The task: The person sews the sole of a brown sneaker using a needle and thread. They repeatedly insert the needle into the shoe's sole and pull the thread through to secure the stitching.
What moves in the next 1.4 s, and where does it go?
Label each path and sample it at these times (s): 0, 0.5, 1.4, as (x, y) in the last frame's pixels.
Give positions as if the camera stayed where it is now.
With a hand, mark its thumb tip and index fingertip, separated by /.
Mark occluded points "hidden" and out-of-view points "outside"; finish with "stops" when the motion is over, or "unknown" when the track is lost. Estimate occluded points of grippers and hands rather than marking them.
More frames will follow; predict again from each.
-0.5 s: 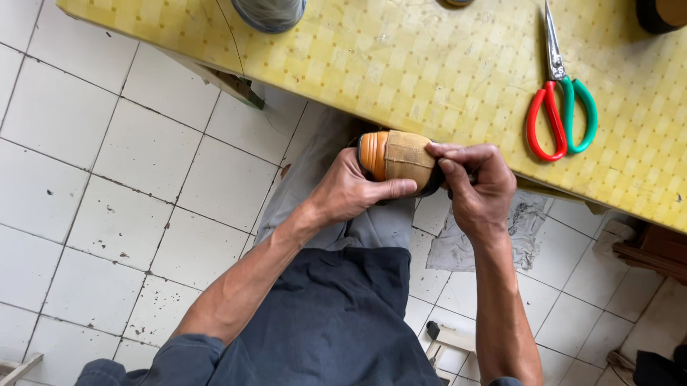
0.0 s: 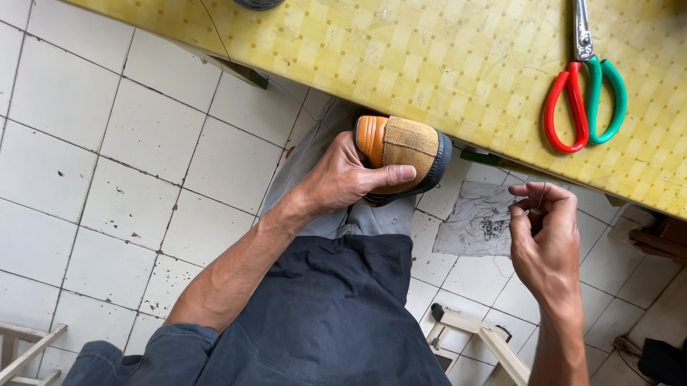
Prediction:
sewing needle with dark handle (awl): (534, 218) (464, 195) (457, 194)
right hand: (518, 209)/(530, 192) (454, 211)/(457, 175) (451, 205)/(446, 178)

